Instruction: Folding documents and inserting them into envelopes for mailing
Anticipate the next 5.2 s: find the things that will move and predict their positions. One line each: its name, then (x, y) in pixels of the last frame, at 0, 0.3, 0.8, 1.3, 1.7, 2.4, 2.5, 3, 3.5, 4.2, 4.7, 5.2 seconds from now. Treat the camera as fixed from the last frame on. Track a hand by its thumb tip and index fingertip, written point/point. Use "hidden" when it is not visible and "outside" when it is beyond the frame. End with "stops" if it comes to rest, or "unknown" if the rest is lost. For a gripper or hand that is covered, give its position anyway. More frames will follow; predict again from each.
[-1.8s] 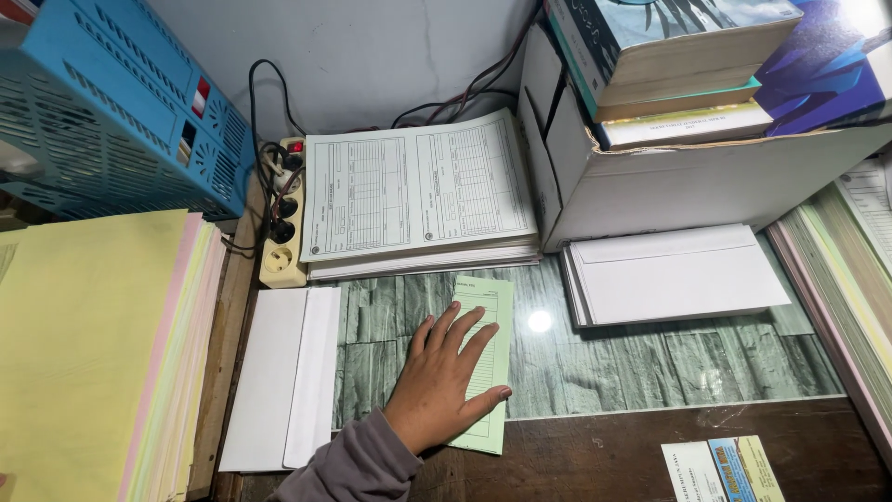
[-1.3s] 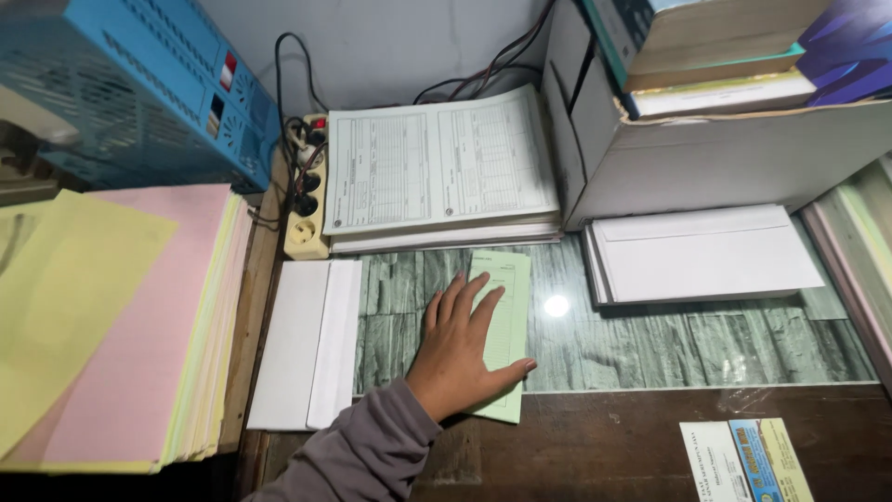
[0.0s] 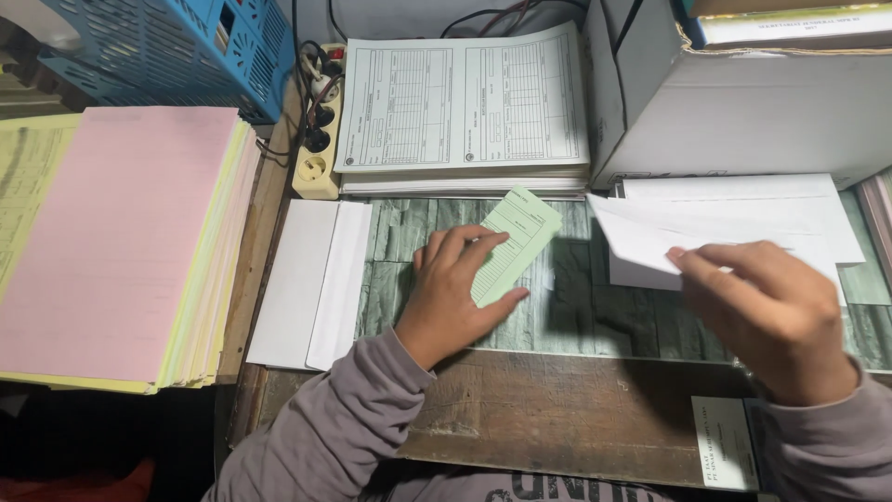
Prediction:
folded green form: (495, 259) (532, 224) (532, 224) (532, 224) (532, 224) (532, 224) (518, 232) (532, 348) (582, 384) (553, 379) (582, 366) (660, 292)
white envelope: (683, 240) (587, 295) (461, 257) (479, 290) (479, 290) (478, 273) (460, 268) (458, 275) (477, 293) (493, 284) (496, 292) (498, 274)
white envelope: (760, 234) (760, 234) (716, 246) (728, 232) (727, 223) (739, 224) stops
left hand: (522, 297)/(506, 239) (550, 342)/(556, 287) (424, 234)/(427, 215) (436, 234)/(442, 218) (448, 241)/(431, 231) (447, 242)/(442, 215) (431, 231)/(424, 205) (439, 230)/(432, 200) (453, 249)/(451, 215) (453, 237)/(455, 214) (475, 257)/(472, 218) (489, 249)/(453, 201)
right hand: (681, 278)/(675, 259) (556, 369)/(545, 347) (653, 314)/(643, 237) (726, 274)/(709, 238) (726, 259)/(720, 243) (552, 273)/(530, 262) (528, 275)/(511, 257) (536, 345)/(542, 289) (584, 358)/(573, 356) (537, 306)/(512, 287) (549, 290)/(509, 271) (617, 253)/(540, 242)

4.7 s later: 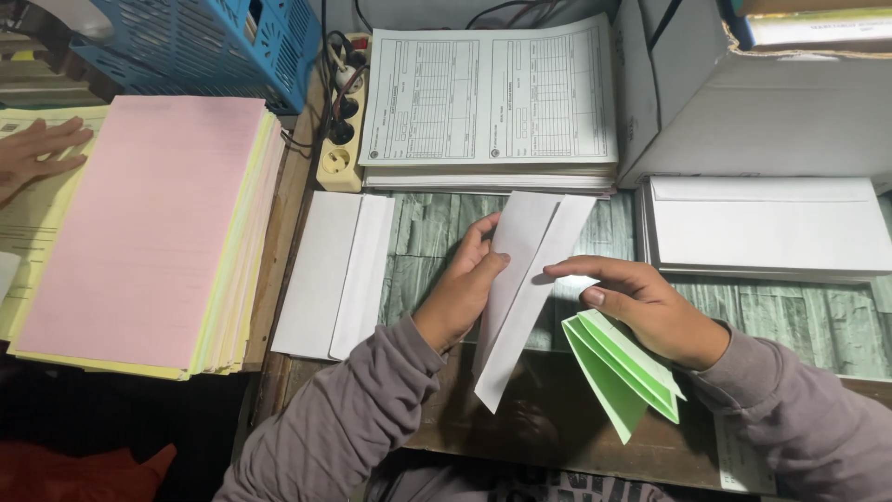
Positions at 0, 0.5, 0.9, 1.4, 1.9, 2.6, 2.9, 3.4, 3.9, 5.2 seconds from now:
folded green form: (623, 371) (701, 299) (685, 282) (640, 295) (614, 305) (624, 316) (622, 315) (618, 315) (614, 307) (610, 305)
white envelope: (525, 290) (529, 272) (526, 261) (515, 260) (510, 265) (519, 281) (522, 277) (535, 289) (525, 294) (518, 268)
left hand: (506, 254)/(503, 215) (523, 248)/(485, 198) (493, 245)/(485, 218) (494, 243)/(476, 198) (508, 257)/(477, 208) (528, 262)/(485, 204) (517, 258)/(490, 201) (542, 282)/(490, 203) (565, 322)/(467, 195) (533, 289)/(445, 188)
right hand: (587, 293)/(546, 272) (655, 257)/(575, 242) (646, 241)/(570, 235) (680, 230)/(588, 231) (614, 271)/(571, 244) (625, 269)/(586, 257) (634, 265)/(596, 261) (646, 272)/(602, 258) (647, 276)/(600, 256) (631, 262)/(609, 262)

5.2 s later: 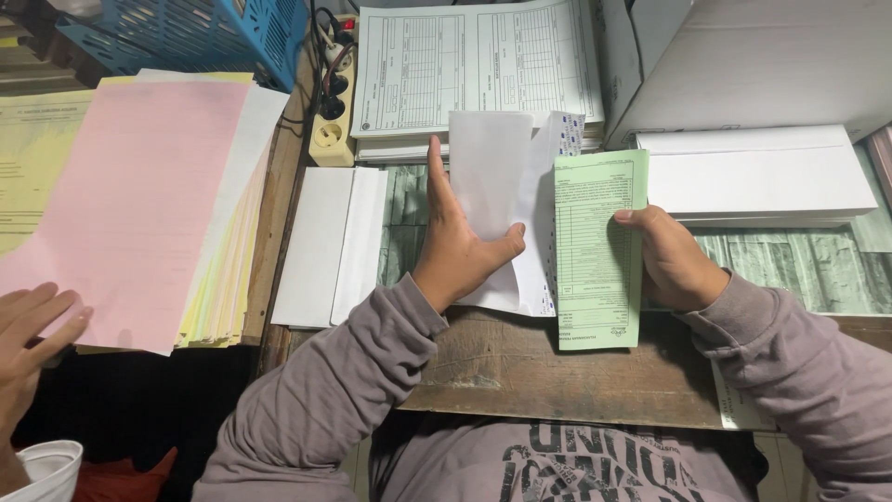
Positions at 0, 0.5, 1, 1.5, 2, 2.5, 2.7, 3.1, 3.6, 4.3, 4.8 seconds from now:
folded green form: (599, 251) (594, 267) (607, 212) (577, 229) (582, 227) (577, 230) (579, 232) (574, 216) hidden hidden hidden
white envelope: (507, 212) (511, 211) (505, 209) (500, 212) (504, 212) (519, 220) (529, 226) (529, 213) (533, 226) (518, 227) (506, 204)
left hand: (523, 232)/(432, 138) (524, 224)/(437, 139) (523, 221)/(436, 143) (529, 223)/(438, 142) (532, 228)/(438, 142) (529, 223)/(445, 147) (507, 209)/(492, 169) (495, 205)/(487, 173) (519, 222)/(483, 174) (537, 230)/(472, 150) (511, 270)/(481, 153)
right hand: (617, 209)/(595, 214) (602, 232)/(586, 192) (633, 195)/(633, 155) (591, 238)/(599, 159) (589, 236)/(598, 156) (602, 228)/(596, 160) (592, 229)/(590, 163) (584, 240)/(588, 184) (592, 225)/(589, 174) (593, 221)/(547, 217) (579, 276)/(539, 224)

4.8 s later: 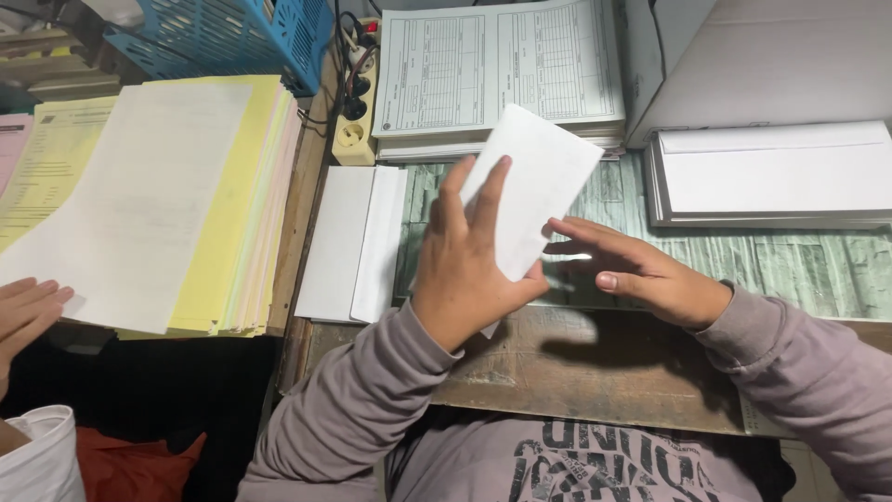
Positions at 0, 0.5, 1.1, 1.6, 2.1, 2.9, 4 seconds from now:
white envelope: (523, 202) (359, 239) (361, 239) (347, 236) stops
white printed form: (498, 67) (498, 67) (498, 67) (498, 67) (496, 42) (499, 65) (505, 80)
left hand: (527, 268)/(498, 152) (388, 254)/(347, 234) (389, 246)/(334, 194) (561, 240)/(563, 212) (482, 139)/(494, 107) (484, 135)/(495, 119) (491, 145)/(501, 121)
right hand: (596, 275)/(556, 223) (583, 270)/(546, 223) (580, 271)/(544, 247) (576, 266)/(548, 228) (579, 256)/(551, 230) (577, 257)/(550, 242) (577, 257)/(552, 243)

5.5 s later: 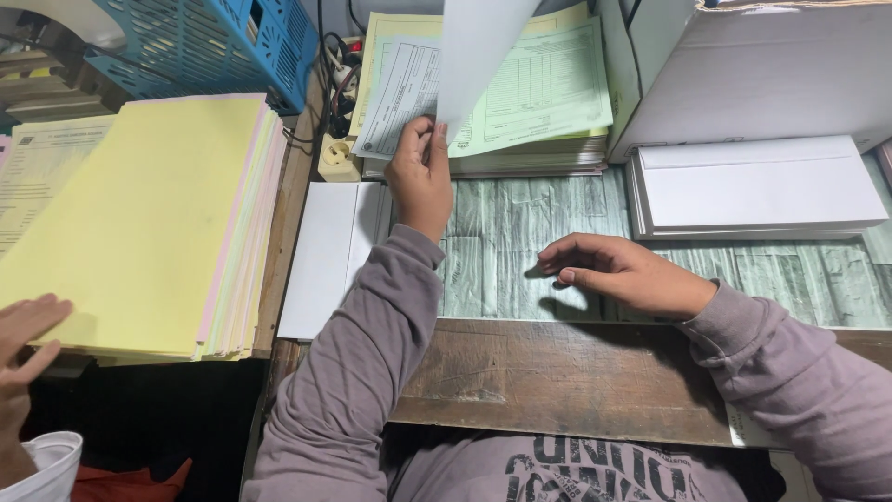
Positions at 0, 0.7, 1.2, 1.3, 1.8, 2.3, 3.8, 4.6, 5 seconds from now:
white printed form: (460, 77) (577, 213) (509, 256) (514, 258) (550, 296) (537, 276) (514, 276) (515, 284) (517, 283)
flat green printed form: (513, 92) (482, 94) stops
left hand: (437, 128)/(442, 128) (472, 271)/(492, 226) (444, 321)/(435, 316) (406, 340)/(411, 329) (533, 365)/(533, 294) (541, 349)/(543, 270) (524, 337)/(527, 233) (546, 340)/(538, 232) (543, 340)/(535, 231)
right hand: (562, 273)/(536, 260) (615, 243)/(605, 254) (607, 244)/(607, 188) (618, 247)/(626, 187) (633, 285)/(661, 184) (639, 285)/(616, 259) (559, 328)/(551, 242) stops

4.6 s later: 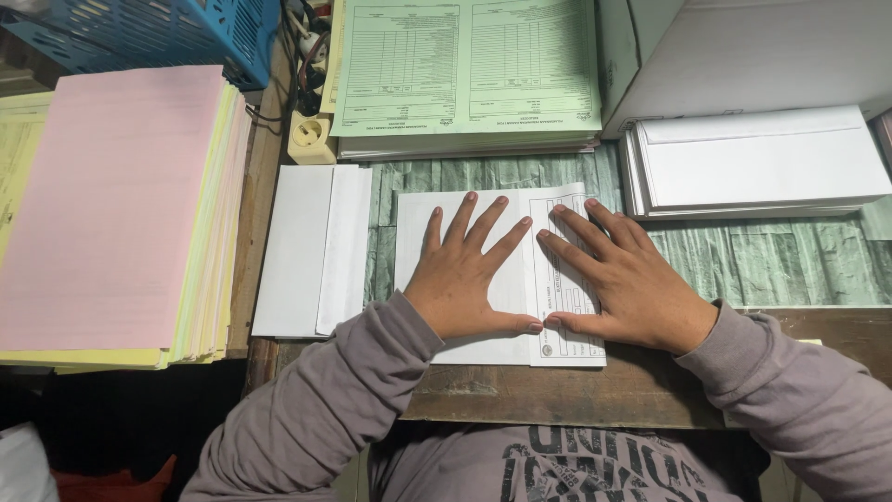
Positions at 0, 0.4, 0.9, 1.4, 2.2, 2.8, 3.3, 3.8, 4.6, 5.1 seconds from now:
right hand: (552, 325)/(541, 233) (553, 323)/(544, 231) (550, 323)/(543, 231) (549, 322)/(542, 231) (553, 324)/(544, 232) (550, 328)/(542, 237) (549, 328)/(540, 237) (549, 326)/(542, 236) (553, 329)/(546, 239) (562, 416)/(567, 307)

